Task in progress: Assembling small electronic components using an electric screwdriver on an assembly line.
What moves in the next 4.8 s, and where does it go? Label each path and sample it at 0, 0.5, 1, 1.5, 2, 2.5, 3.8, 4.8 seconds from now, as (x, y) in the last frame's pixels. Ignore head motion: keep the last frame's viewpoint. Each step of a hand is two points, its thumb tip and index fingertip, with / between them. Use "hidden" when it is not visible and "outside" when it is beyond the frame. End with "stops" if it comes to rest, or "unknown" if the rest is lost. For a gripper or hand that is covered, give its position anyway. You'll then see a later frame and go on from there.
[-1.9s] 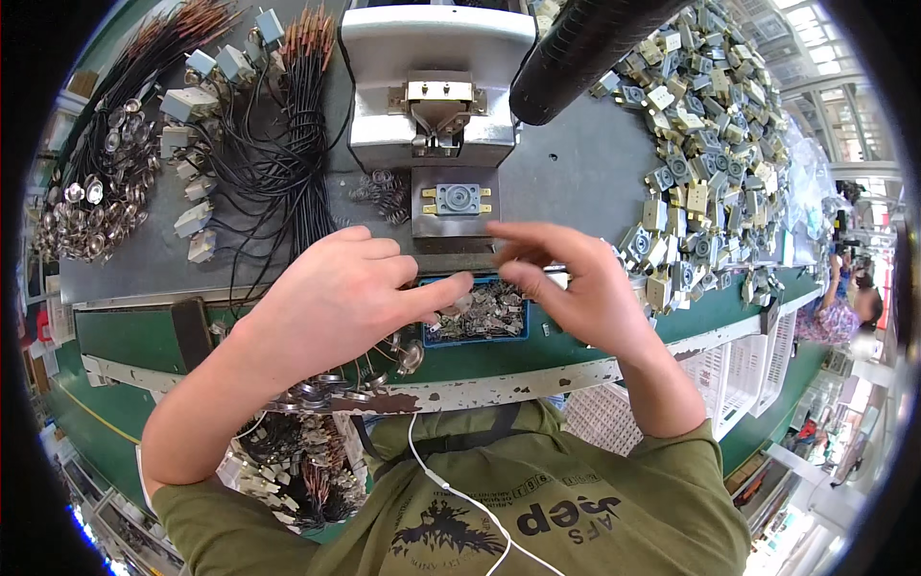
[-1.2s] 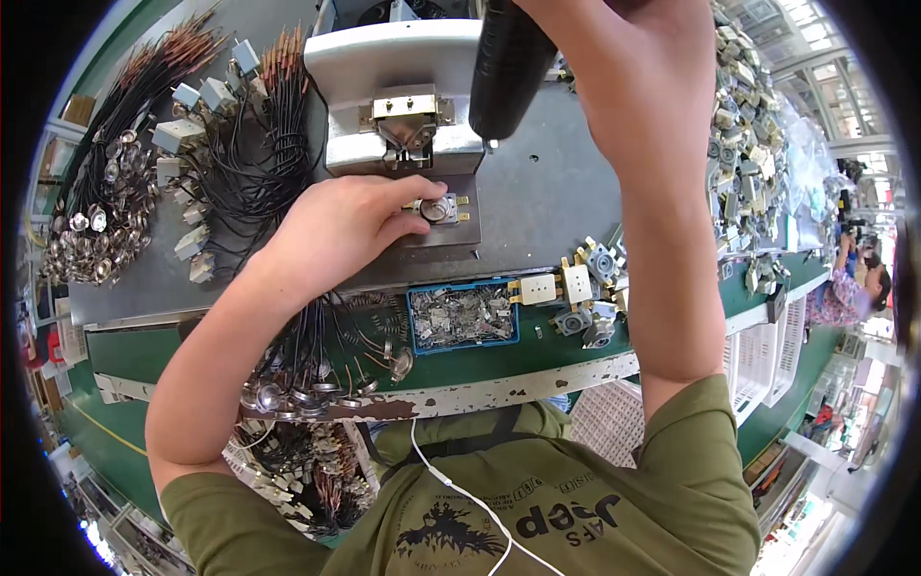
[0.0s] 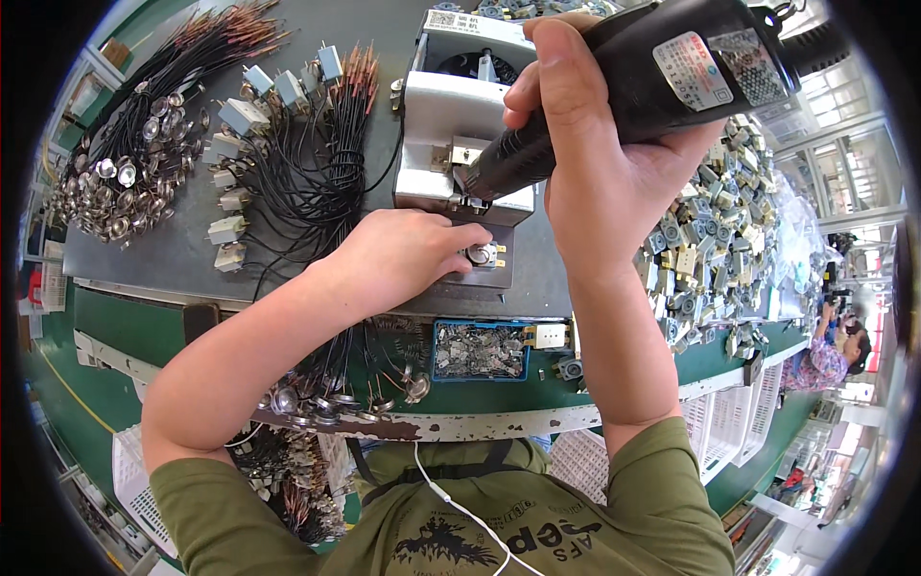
black electric screwdriver: (633, 86) (578, 80) (657, 148) (645, 156) (636, 155) (618, 213) (637, 97) (620, 145)
left hand: (464, 268)/(475, 239) (458, 267)/(471, 237) (461, 263)/(471, 233) (461, 263)/(472, 235) (460, 266)/(473, 238) (455, 273)/(472, 246) (467, 366)/(473, 354) (448, 265)/(441, 252)
right hand: (520, 41)/(548, 34) (470, 38)/outside (548, 121)/(572, 106) (535, 148)/(554, 131) (513, 157)/(533, 140) (546, 161)/(583, 121) (530, 47)/(634, 11) (525, 112)/(595, 30)

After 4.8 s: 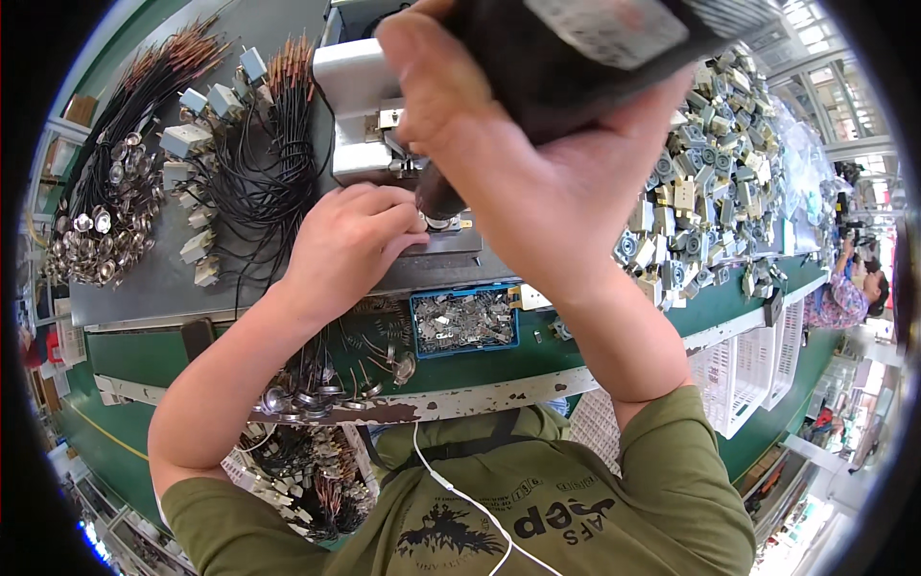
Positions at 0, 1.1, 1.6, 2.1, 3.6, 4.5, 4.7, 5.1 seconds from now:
black electric screwdriver: (554, 65) (405, 98) (461, 68) (564, 33) (538, 63) stops
gray and cream thermostat body: (443, 223) (443, 223) (443, 223) (443, 245) (168, 223) stops
metal disc with black lead: (437, 220) hidden hidden (435, 245) hidden hidden hidden hidden
gray and cream thermostat body: hidden hidden hidden hidden (501, 224) (495, 218) (445, 222) (440, 211)
left hand: (415, 237)/(404, 225) (421, 227)/(409, 200) (421, 237)/(412, 206) (418, 263)/(437, 237) (330, 239)/(331, 220) (314, 233)/(312, 214) (314, 237)/(311, 218) (304, 241)/(300, 222)
right hand: (380, 53)/outside (292, 161)/outside (333, 101)/outside outside (529, 220)/(480, 180) (494, 239)/(467, 206) (474, 235)/(453, 197) (461, 232)/(452, 210)

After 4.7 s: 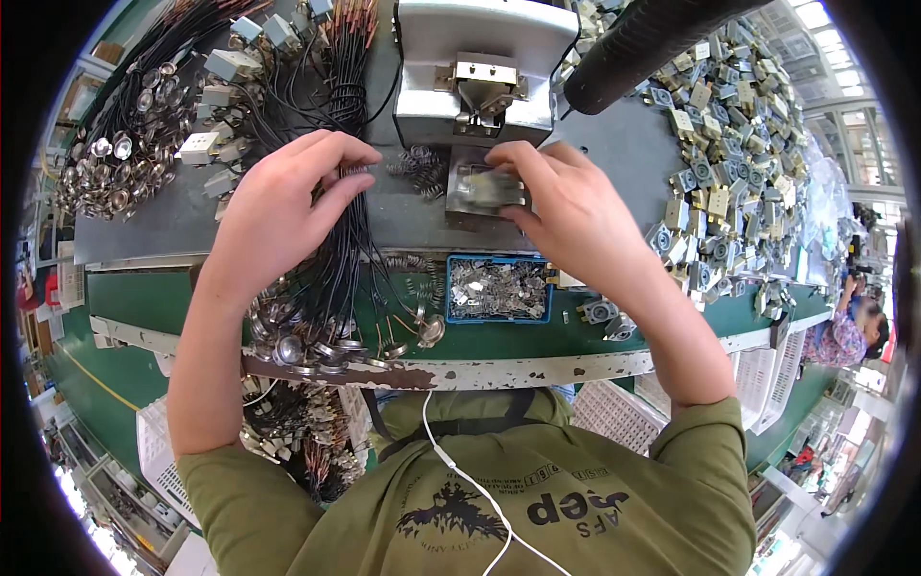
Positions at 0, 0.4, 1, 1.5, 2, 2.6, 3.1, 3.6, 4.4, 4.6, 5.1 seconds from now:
metal disc with black lead: (430, 331) (430, 331) (424, 333) (419, 334) (418, 334) (507, 249) (526, 261) (547, 265) (534, 176) (517, 201) (529, 207)
left hand: (361, 179)/(361, 159) (350, 182)/(349, 162) (320, 213)/(340, 187) (320, 268)/(335, 261) (313, 265)/(327, 260) (327, 232)/(338, 216) (467, 182)/(471, 163) (482, 183)/(482, 174) (471, 212)/(482, 197) (449, 202)/(457, 192) (467, 236)/(466, 214)
right hand: (521, 205)/(509, 164) (509, 200)/(505, 177) (391, 314)/(402, 303) (365, 290)/(384, 286) (380, 272)/(375, 262) (475, 228)/(465, 205) (504, 254)/(492, 222) (522, 285)/(519, 235) (546, 182)/(523, 147) (535, 188)/(509, 167) (522, 233)/(519, 178)

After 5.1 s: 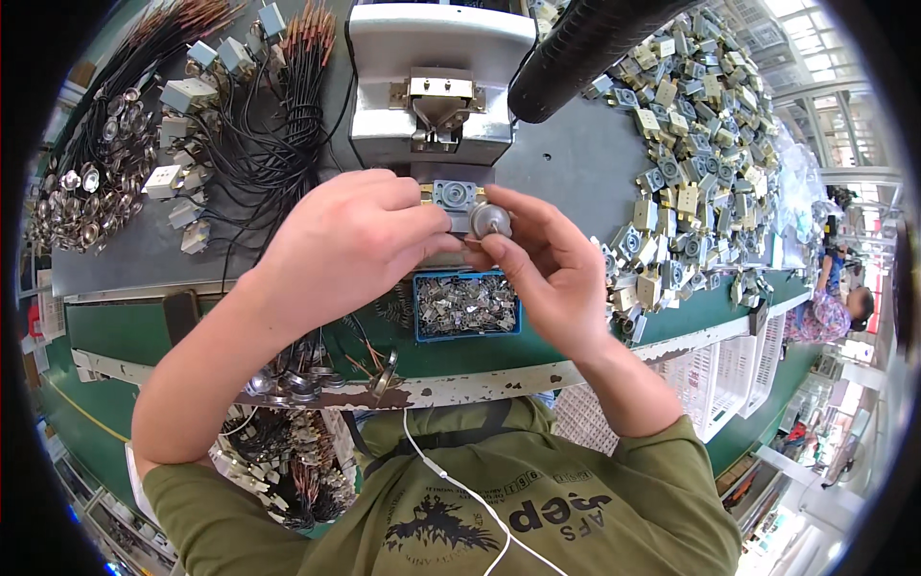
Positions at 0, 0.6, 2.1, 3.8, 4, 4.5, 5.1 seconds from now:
black electric screwdriver: (578, 50) (578, 50) (617, 3) (631, 88) (578, 88) (642, 122) (638, 31)
metal disc with black lead: (491, 222) (456, 269) (452, 194) stops
left hand: (430, 255)/(427, 233) (423, 283)/(452, 251) (433, 216)/(452, 180) (431, 213)/(446, 179) (430, 211)/(444, 178) (430, 305)/(428, 305) (447, 312)/(455, 303)
right hand: (486, 248)/(479, 192) (497, 242)/(492, 177) outside (473, 75)/(506, 60) (436, 82)/(495, 22) (619, 66)/(670, 45) outside

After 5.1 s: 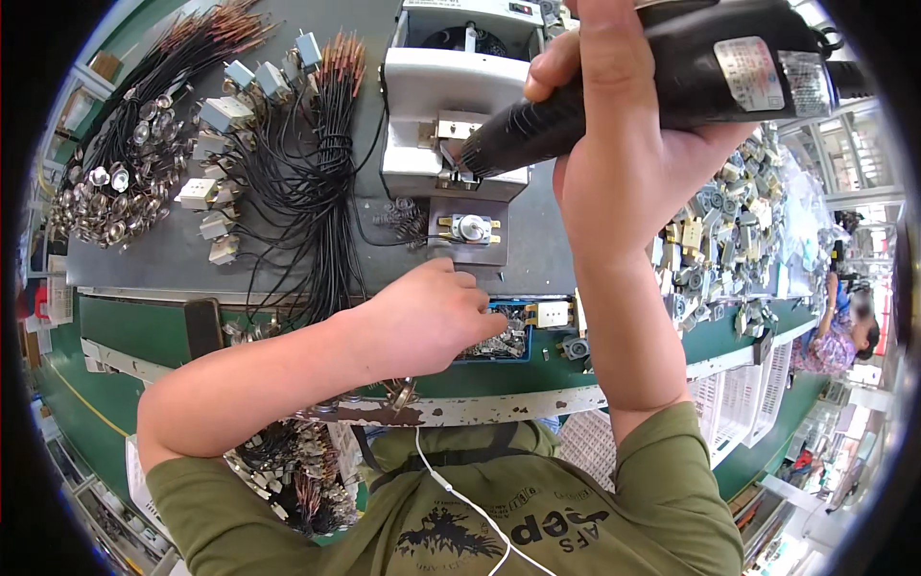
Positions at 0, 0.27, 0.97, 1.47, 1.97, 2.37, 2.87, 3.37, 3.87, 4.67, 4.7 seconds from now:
black electric screwdriver: (648, 84) (624, 60) (650, 95) (649, 123) (583, 107) (470, 68) (573, 109) (551, 132) (536, 138) (625, 82) (605, 74)
gray and cream thermostat body: (471, 229) (471, 229) (471, 229) (471, 229) (471, 229) (471, 229) (471, 229) (471, 229) (471, 229) (486, 234) (489, 233)
metal disc with black lead: (472, 226) (472, 226) (472, 226) (472, 226) (472, 226) (472, 226) (472, 226) (472, 226) (472, 226) (533, 231) (548, 230)
left hand: (462, 338)/(471, 329) (467, 339)/(477, 331) (444, 239)/(444, 231) (440, 249)/(439, 239) (435, 248)/(437, 237) (435, 247)/(432, 236) (477, 239)/(466, 215) (483, 236)/(471, 215) (481, 238)/(476, 216) (445, 252)/(476, 215) (439, 252)/(475, 218)
right hand: outside (539, 12)/outside (525, 69)/(591, 21) (555, 129)/(609, 71) (504, 108)/(549, 45) (428, 99)/(456, 38) (503, 92)/(504, 83) (489, 62)/(508, 58) (466, 101)/(487, 62) (561, 60)/(647, 23) (540, 75)/(664, 18)

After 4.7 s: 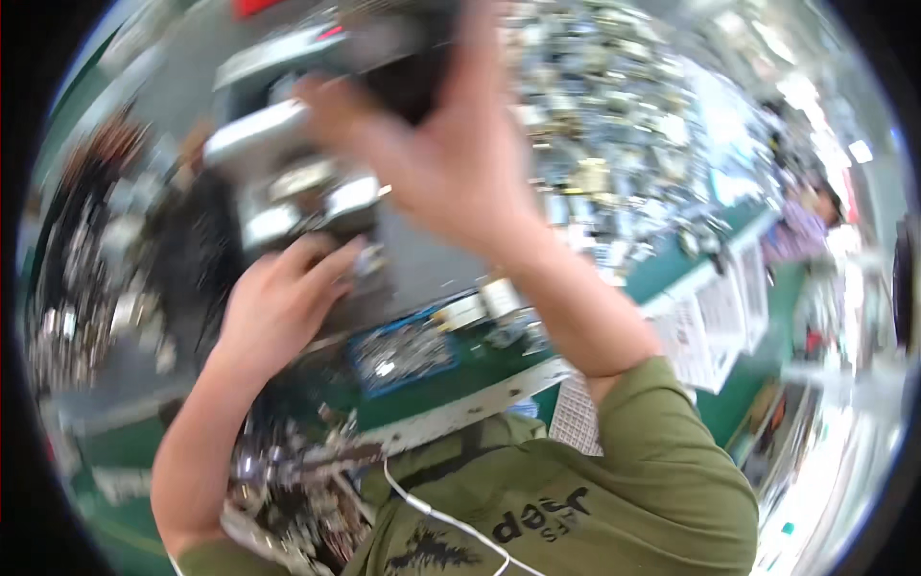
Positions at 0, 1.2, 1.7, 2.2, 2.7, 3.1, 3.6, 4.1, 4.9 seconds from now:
black electric screwdriver: (403, 60) (386, 105) stops
gray and cream thermostat body: (367, 259) (124, 238) (132, 336) stops
gray and cream thermostat body: hidden hidden (490, 207) (412, 255) (351, 256) (344, 262) (328, 271) stops
small coiled metal springs: hidden hidden hidden hidden (298, 280) (305, 281) (319, 279) (312, 279) hidden
left hand: (336, 290)/(354, 247) (109, 272)/(100, 249) (269, 291)/(262, 276) (298, 299)/(289, 284) (292, 295)/(284, 273) (298, 295)/(299, 268) (301, 295)/(302, 269) (291, 290)/(288, 268) (248, 305)/(253, 282)
right hand: (309, 106)/outside (526, 141)/(525, 126) (499, 214)/(484, 182) (413, 279)/(397, 226) (373, 274)/(358, 251) (363, 276)/(340, 251) (330, 290)/(317, 250) (326, 296)/(325, 273) (324, 296)/(320, 273)

